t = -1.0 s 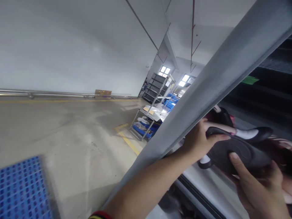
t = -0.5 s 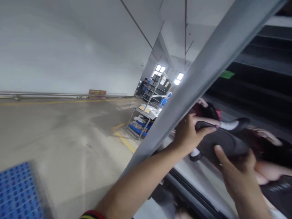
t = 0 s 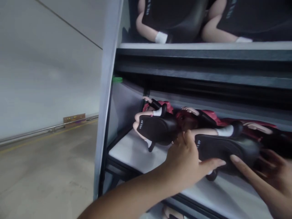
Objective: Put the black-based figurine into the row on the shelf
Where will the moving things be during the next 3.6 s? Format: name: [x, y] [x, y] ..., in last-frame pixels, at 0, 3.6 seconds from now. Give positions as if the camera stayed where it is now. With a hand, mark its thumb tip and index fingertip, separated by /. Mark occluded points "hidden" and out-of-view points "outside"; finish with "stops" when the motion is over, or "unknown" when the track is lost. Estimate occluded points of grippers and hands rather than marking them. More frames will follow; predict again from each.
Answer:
pink-haired figurine with black base: [223, 150] outside

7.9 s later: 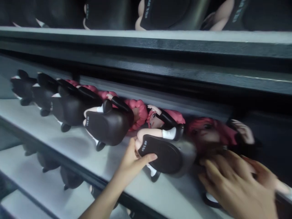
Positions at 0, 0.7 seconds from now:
pink-haired figurine with black base: [164, 151] [182, 147]
pink-haired figurine with black base: [222, 152] [244, 170]
left hand: [157, 153]/[145, 142] [192, 179]/[200, 161]
right hand: [207, 166]/[205, 162] [190, 184]/[197, 182]

